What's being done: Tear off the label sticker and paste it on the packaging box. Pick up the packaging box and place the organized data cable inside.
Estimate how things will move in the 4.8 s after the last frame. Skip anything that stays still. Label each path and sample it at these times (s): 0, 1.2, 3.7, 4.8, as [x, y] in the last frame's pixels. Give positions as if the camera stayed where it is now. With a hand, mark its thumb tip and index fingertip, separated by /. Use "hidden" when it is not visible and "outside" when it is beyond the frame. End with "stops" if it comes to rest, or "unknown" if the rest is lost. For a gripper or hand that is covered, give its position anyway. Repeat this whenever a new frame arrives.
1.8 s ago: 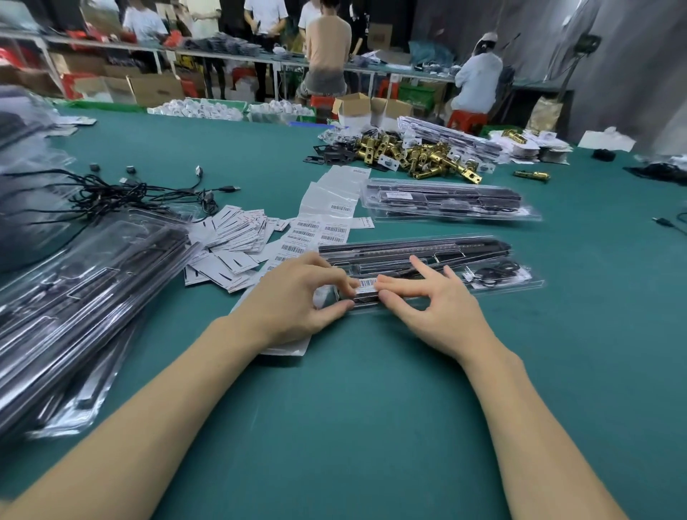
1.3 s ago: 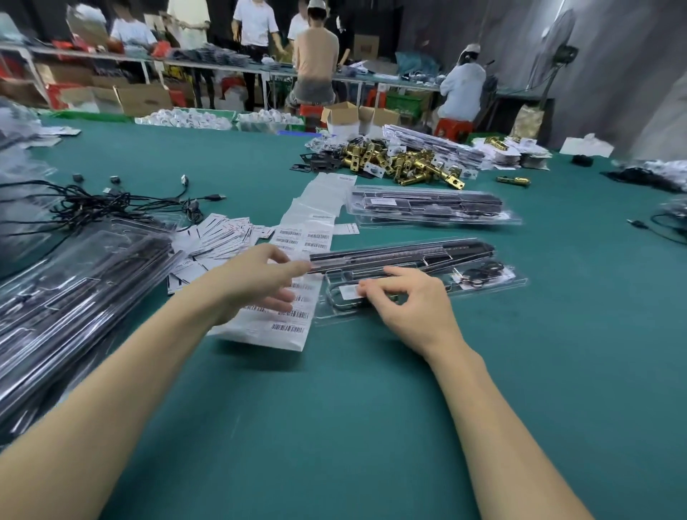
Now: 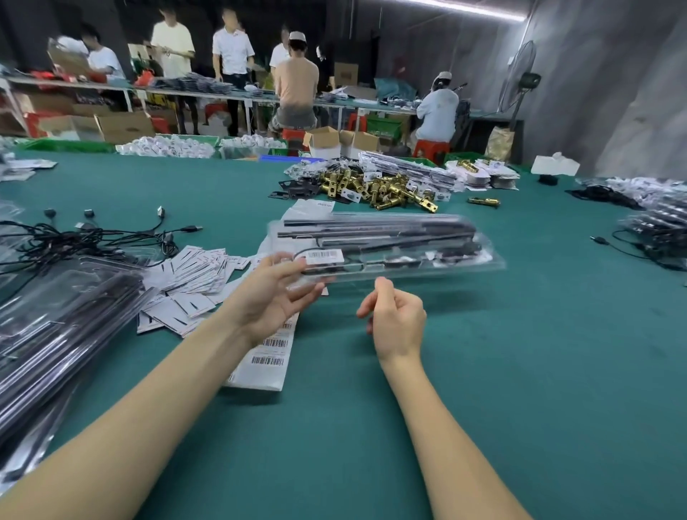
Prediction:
clear plastic blister pack with black rods: [384, 246] [407, 222] stops
clear plastic blister pack with black rods: [52, 343] [52, 343] [134, 308] [292, 345]
black USB cable with inline controller: hidden hidden [159, 264] [230, 269]
left hand: [311, 262]/[295, 259] [349, 275]/[337, 281] [241, 285]/[253, 279] [257, 279]/[263, 288]
right hand: [379, 281]/[360, 315] [364, 277]/[351, 297] [276, 247]/[270, 215] [367, 279]/[395, 260]

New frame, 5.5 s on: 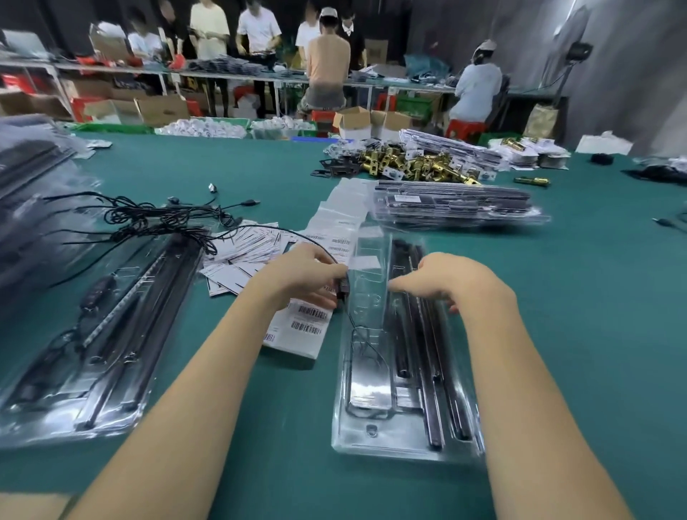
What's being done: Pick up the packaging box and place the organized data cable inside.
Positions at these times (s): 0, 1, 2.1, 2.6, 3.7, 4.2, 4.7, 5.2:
clear plastic blister pack with black rods: [403, 348] [456, 312] [459, 311] [457, 312] [449, 301] [449, 308] [450, 308] [480, 315]
black USB cable with inline controller: [339, 281] [363, 288] [346, 272] [329, 278] [342, 261] [339, 265] [338, 267] [309, 301]
left hand: [348, 272]/[341, 273] [363, 288]/[368, 286] [347, 264]/[352, 253] [370, 255]/[365, 240] [387, 308]/[404, 281] [391, 308]/[403, 299] [393, 314]/[403, 302] [428, 326]/[440, 318]
right hand: [396, 283]/[418, 286] [410, 264]/[424, 254] [420, 265]/[425, 252] [416, 264]/[421, 257] [435, 253]/[430, 256] [433, 255]/[429, 259] [431, 256]/[428, 259] [411, 264]/[419, 255]

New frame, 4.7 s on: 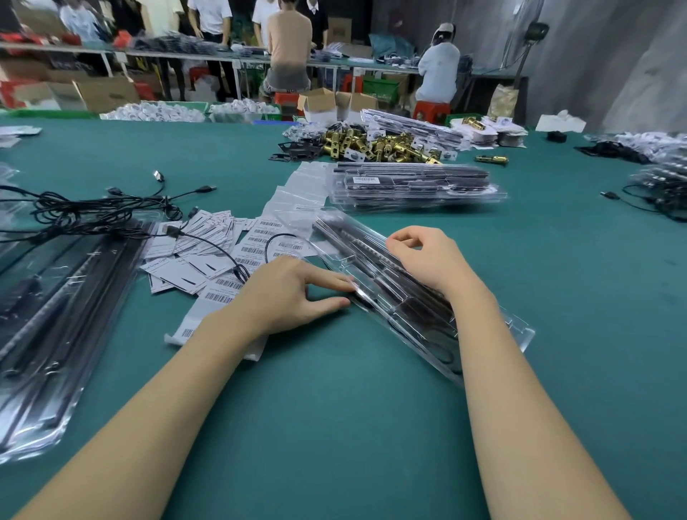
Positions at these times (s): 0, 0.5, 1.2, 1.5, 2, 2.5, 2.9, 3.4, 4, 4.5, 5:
clear plastic blister pack with black rods: [406, 289] [436, 295] [421, 282] [428, 283] stops
black USB cable with inline controller: [290, 254] [261, 291] [240, 299] [254, 294] [300, 245] [353, 273] [392, 251] [393, 243] [358, 263] [353, 224] [346, 209]
left hand: [349, 299]/[359, 286] [385, 309]/[397, 301] [222, 276]/[258, 280] [240, 292]/[259, 283] [293, 239]/[296, 232] [347, 264]/[331, 231] [314, 266]/[317, 264] [294, 254]/[290, 261] [366, 244]/[346, 221] [349, 241]/[356, 231] [342, 220]/[345, 205]
right hand: [388, 238]/[386, 241] [369, 247]/[377, 238] [359, 232]/[359, 219] [315, 258]/[315, 251] [328, 244]/[314, 247] [350, 262]/[341, 256] [391, 241]/[376, 223] [391, 230]/[371, 210] [363, 262]/[368, 242] [361, 228]/[349, 215] [347, 232]/[333, 229]

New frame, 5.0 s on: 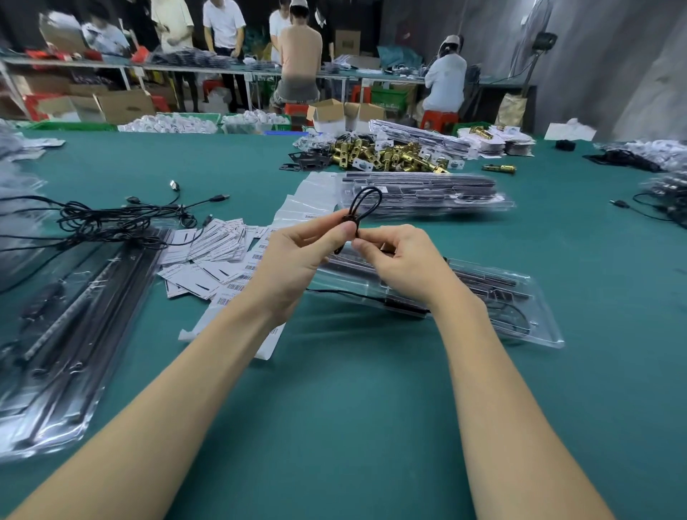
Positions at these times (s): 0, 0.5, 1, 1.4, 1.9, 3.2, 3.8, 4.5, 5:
black USB cable with inline controller: [355, 218] [322, 206] [348, 215] [347, 221] [308, 202] [345, 225] [348, 244] [348, 213] [354, 250]
left hand: [351, 228]/[354, 214] [327, 218]/[327, 205] [338, 222]/[360, 209] [348, 229]/[354, 217] [314, 206]/[318, 204] [339, 234]/[343, 228] [338, 248]/[338, 249] [337, 246]/[344, 256] [348, 256]/[351, 258]
right hand: [355, 240]/[342, 237] [353, 221]/[352, 225] [354, 204]/[363, 199] [349, 208]/[364, 206] [320, 269]/[320, 263] [360, 215]/[366, 206] [356, 252]/[353, 233] [366, 218]/[368, 212] [357, 251]/[357, 243]

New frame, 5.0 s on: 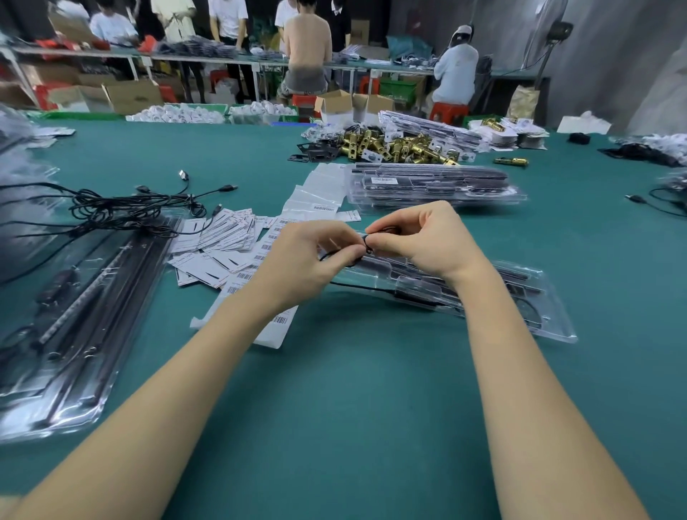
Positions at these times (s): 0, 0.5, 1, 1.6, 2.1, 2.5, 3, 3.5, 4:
black USB cable with inline controller: [365, 240] [372, 260] [353, 218] [369, 255] [370, 265] [344, 238] [338, 252] [337, 258] [335, 266]
left hand: [359, 246]/[362, 249] [363, 241]/[363, 242] [354, 246]/[357, 243] [363, 253]/[362, 251] [358, 254]/[368, 251] [353, 256]/[353, 232] [343, 263]/[347, 244] [344, 266]/[343, 250] [330, 272]/[341, 254]
right hand: [368, 242]/[368, 233] [393, 254]/[384, 249] [373, 221]/[369, 213] [377, 247]/[377, 244] [383, 254]/[374, 254] [359, 231]/[357, 229] [354, 254]/[354, 248] [346, 265]/[347, 253] [346, 284]/[342, 256]

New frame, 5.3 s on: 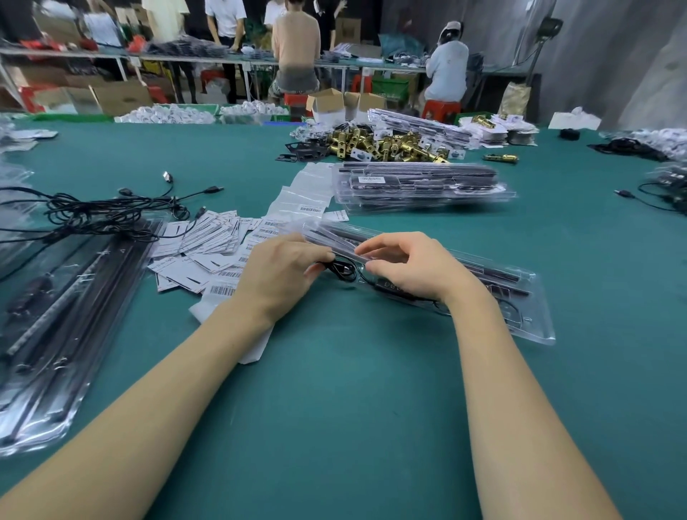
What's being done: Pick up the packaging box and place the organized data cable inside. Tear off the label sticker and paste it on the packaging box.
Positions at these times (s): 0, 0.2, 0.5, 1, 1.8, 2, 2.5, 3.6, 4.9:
clear plastic blister pack with black rods: [424, 277] [425, 276] [426, 277] [423, 277] [420, 262] [416, 259] [412, 258] hidden hidden
black USB cable with inline controller: [340, 268] [343, 268] [346, 269] [341, 270] [355, 272] [358, 270] [357, 270] hidden hidden
left hand: [322, 273]/[331, 264] [326, 262]/[332, 262] [341, 279]/[335, 258] [345, 292]/[348, 263] [376, 307]/[348, 267] [395, 312]/[350, 261] [395, 303]/[351, 283] unknown
right hand: [367, 261]/[354, 253] [366, 263]/[355, 253] [368, 262]/[356, 251] [370, 259]/[355, 249] [388, 261]/[364, 251] [388, 258]/[364, 249] [378, 247]/[368, 245] [235, 256]/[232, 256] [240, 230]/[233, 225]

